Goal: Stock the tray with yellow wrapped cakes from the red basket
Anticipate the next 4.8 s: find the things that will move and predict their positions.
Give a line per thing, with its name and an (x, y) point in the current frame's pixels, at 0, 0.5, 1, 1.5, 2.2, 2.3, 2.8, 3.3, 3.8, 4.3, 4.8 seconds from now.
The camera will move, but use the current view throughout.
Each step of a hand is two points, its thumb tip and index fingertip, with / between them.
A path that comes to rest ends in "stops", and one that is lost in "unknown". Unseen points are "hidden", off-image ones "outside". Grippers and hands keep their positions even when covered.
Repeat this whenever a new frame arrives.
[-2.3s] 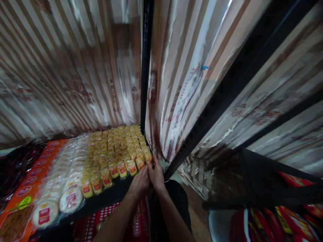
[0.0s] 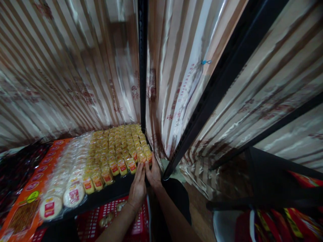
left hand: (141, 179)/(146, 166) (136, 184)/(140, 172) (133, 175)/(133, 166) (133, 169)/(135, 163) (133, 165)/(134, 163) stops

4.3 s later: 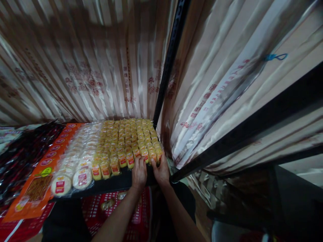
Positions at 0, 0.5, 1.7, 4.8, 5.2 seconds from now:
left hand: (143, 162)/(145, 157) (143, 162)/(144, 158) (142, 166)/(143, 157) (160, 193)/(161, 190) (151, 177)/(151, 166)
right hand: (153, 159)/(162, 149) (153, 158)/(163, 149) (158, 160)/(164, 152) (159, 178)/(158, 168) (157, 176)/(156, 165)

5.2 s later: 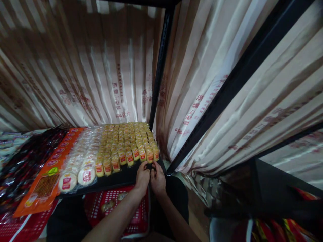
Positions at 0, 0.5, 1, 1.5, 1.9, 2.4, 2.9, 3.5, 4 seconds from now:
left hand: (149, 171)/(148, 162) (142, 167)/(140, 158) (143, 166)/(142, 154) (141, 167)/(142, 156) (144, 170)/(147, 169) (143, 173)/(148, 169) (142, 173)/(147, 170) (143, 172)/(146, 167) (146, 169)/(149, 159)
right hand: (154, 170)/(153, 161) (155, 171)/(152, 163) (155, 170)/(153, 162) (154, 170)/(153, 162) (153, 171)/(152, 162) (155, 166)/(157, 158) (155, 159)/(161, 151) stops

